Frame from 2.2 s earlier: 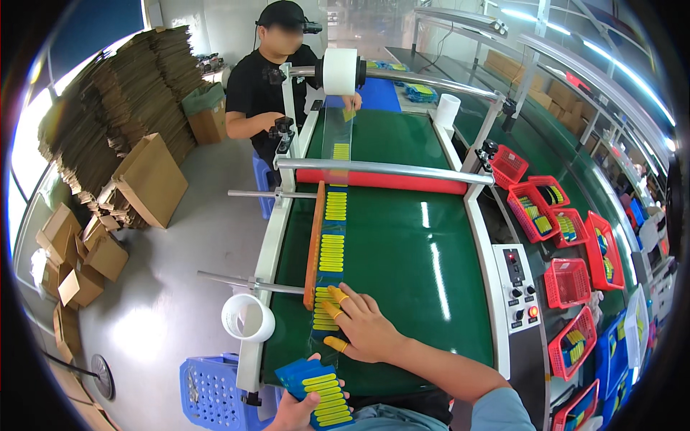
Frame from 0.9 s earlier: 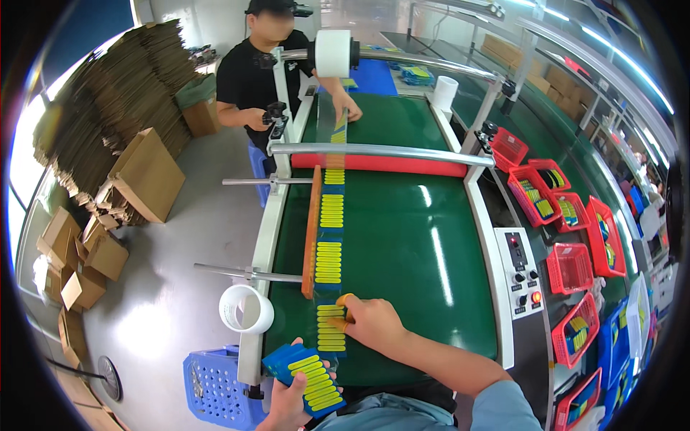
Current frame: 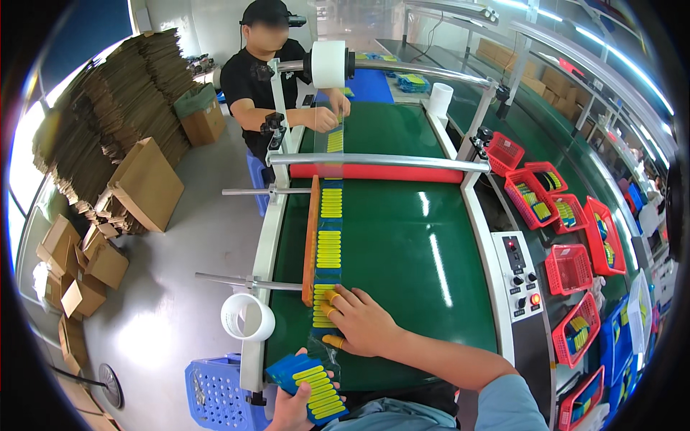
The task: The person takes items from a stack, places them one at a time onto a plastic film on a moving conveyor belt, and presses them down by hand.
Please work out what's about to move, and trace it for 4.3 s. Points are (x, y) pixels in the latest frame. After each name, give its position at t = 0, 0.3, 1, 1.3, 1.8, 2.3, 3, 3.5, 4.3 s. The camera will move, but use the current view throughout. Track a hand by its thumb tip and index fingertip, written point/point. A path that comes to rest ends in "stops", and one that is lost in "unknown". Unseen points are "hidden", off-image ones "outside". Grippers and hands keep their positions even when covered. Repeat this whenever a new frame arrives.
blue card with yellow strips: (326, 305) (326, 297) (318, 223) stops
blue card with yellow strips: hidden hidden (310, 390) (305, 373) (320, 316) (318, 302) (312, 274) stops
blue card with yellow strips: hidden hidden hidden hidden hidden hidden (319, 389) (337, 352) (319, 313)
left hand: (308, 383)/(304, 356) (308, 382)/(303, 358) (320, 392)/(305, 358) (318, 390)/(298, 357) (317, 383)/(299, 361) (319, 380)/(304, 361) (312, 383)/(307, 362) (296, 379)/(293, 355) (312, 384)/(314, 370)
right hand: (330, 338)/(334, 310) (330, 338)/(331, 308) (332, 387)/(319, 357) (337, 368)/(327, 344) (342, 318)/(341, 297) (332, 339)/(330, 313) (328, 380)/(320, 347) (344, 342)/(339, 323) (329, 348)/(329, 312)

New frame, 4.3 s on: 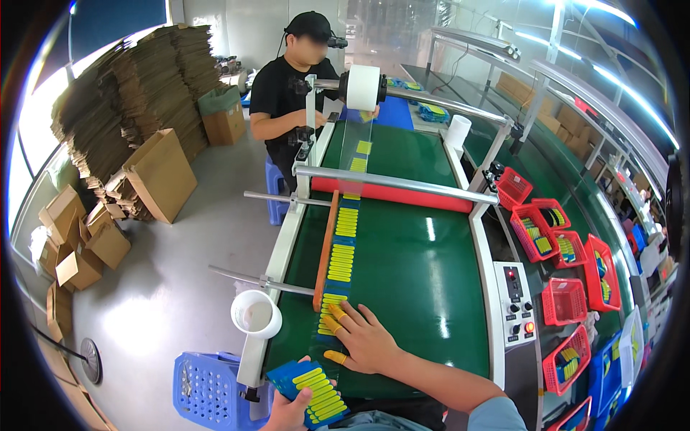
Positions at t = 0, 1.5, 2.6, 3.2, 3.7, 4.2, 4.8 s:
stack of blue cards with yellow strips: (309, 393) (307, 391) (296, 391) (299, 389) (293, 391) stops
blue card with yellow strips: (332, 314) (364, 227) stops
blue card with yellow strips: hidden (339, 331) (346, 306) (363, 193) stops
blue card with yellow strips: hidden hidden hidden (335, 378) (343, 344) (343, 323) (340, 316)
left hand: (307, 387)/(309, 375) (311, 386)/(304, 358) (298, 387)/(289, 356) (313, 387)/(296, 356) (304, 387)/(288, 355) stops
right hand: (330, 354)/(334, 320) (346, 343)/(348, 317) (332, 357)/(336, 321) (339, 389)/(341, 356) (347, 355)/(352, 335) (331, 360)/(341, 331) (325, 350)/(335, 316)

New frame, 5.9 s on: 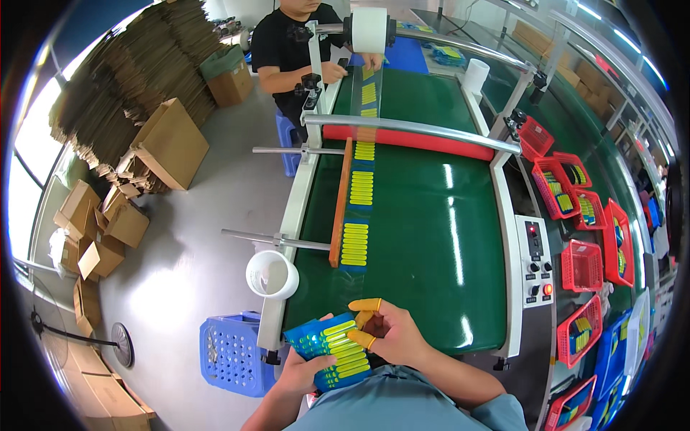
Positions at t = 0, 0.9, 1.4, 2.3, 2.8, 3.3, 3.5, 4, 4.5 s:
stack of blue cards with yellow strips: (327, 356) (313, 348) (315, 347) (310, 347) (314, 349) (312, 351) (315, 351) (316, 351) (327, 351)
blue card with yellow strips: (345, 343) (356, 282) (362, 265) (364, 229) stops
blue card with yellow strips: hidden hidden hidden (354, 308) (353, 292) (350, 282) (350, 276) (346, 265) (350, 172)
left hand: (335, 361)/(328, 319) (316, 354)/(309, 314) (318, 354)/(312, 314) (311, 351)/(308, 311) (314, 353)/(312, 312) (315, 355)/(314, 316) (318, 356)/(314, 316) (321, 354)/(318, 315) (330, 353)/(321, 318)
right hand: (353, 338)/(353, 308) (354, 310)/(358, 285) (345, 310)/(353, 277) (359, 317)/(362, 298) (348, 327)/(354, 296) (345, 317)/(351, 284) (345, 311)/(352, 279) (351, 303)/(357, 268) (352, 333)/(350, 305)

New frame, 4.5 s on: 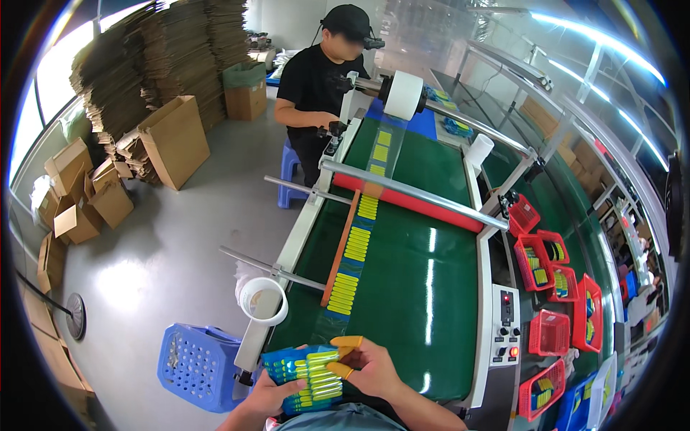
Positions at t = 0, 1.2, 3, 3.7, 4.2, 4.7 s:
stack of blue cards with yellow strips: (302, 380) (286, 380) (286, 375) (286, 377) (297, 382) (292, 386)
blue card with yellow strips: (323, 373) (335, 318) (364, 241) stops
blue card with yellow strips: hidden hidden (335, 331) (339, 311) (368, 271) (368, 271)
left hand: (306, 383)/(300, 350) (291, 384)/(290, 349) (288, 377)/(287, 357) (293, 379)/(290, 346) (310, 392)/(306, 359) (299, 394)/(293, 359)
right hand: (331, 368)/(333, 342) (327, 345)/(339, 321) (333, 356)/(341, 335) (333, 353)/(341, 324) (328, 384)/(331, 361) (328, 387)/(331, 370)

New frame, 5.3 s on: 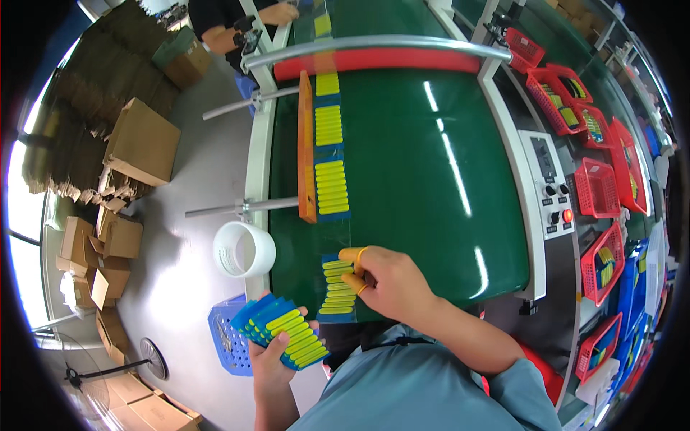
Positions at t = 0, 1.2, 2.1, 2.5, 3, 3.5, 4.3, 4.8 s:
stack of blue cards with yellow strips: (282, 331) (295, 330) (328, 362) (350, 377) (339, 360) (328, 344) (325, 358) (329, 347)
blue card with yellow strips: (339, 287) (334, 243) (328, 100) stops
blue card with yellow strips: hidden hidden hidden hidden hidden outside (299, 261) (224, 296)
left hand: (286, 335)/(267, 296) (299, 333)/(282, 296) (331, 366)/(316, 330) (363, 387)/(345, 345) (349, 379)/(330, 341) (332, 349)/(314, 311) (330, 360)/(334, 339) (335, 349)/(323, 319)
right hand: (352, 280)/(351, 264) (337, 285)/(345, 251) (345, 385)/(306, 356) outside unknown

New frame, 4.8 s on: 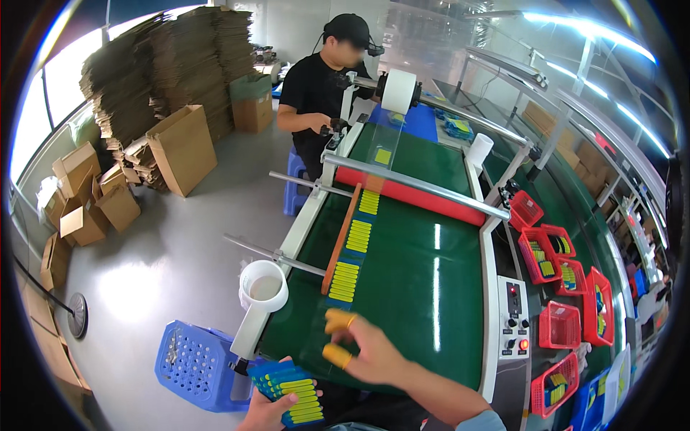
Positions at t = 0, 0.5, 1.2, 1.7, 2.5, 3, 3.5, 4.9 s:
stack of blue cards with yellow strips: (289, 393) (284, 384) (291, 397) (292, 395) (277, 368) (273, 356) (258, 375) (267, 388)
blue card with yellow strips: hidden (331, 343) (335, 319) (338, 297) (383, 273) stops
blue card with yellow strips: hidden hidden hidden hidden hidden hidden (323, 345) (341, 273)
left hand: (297, 395)/(292, 371) (290, 381)/(280, 355) (298, 394)/(294, 368) (298, 394)/(293, 368) (275, 389)/(279, 377) (273, 380)/(278, 367) (263, 385)/(263, 369) (266, 391)/(277, 374)
right hand: (331, 350)/(334, 314) (339, 336)/(344, 309) (333, 345)/(344, 319) (335, 326)/(345, 295) (307, 397)/(303, 361) (310, 380)/(311, 350) (332, 330)/(334, 304) (339, 287)/(348, 267)

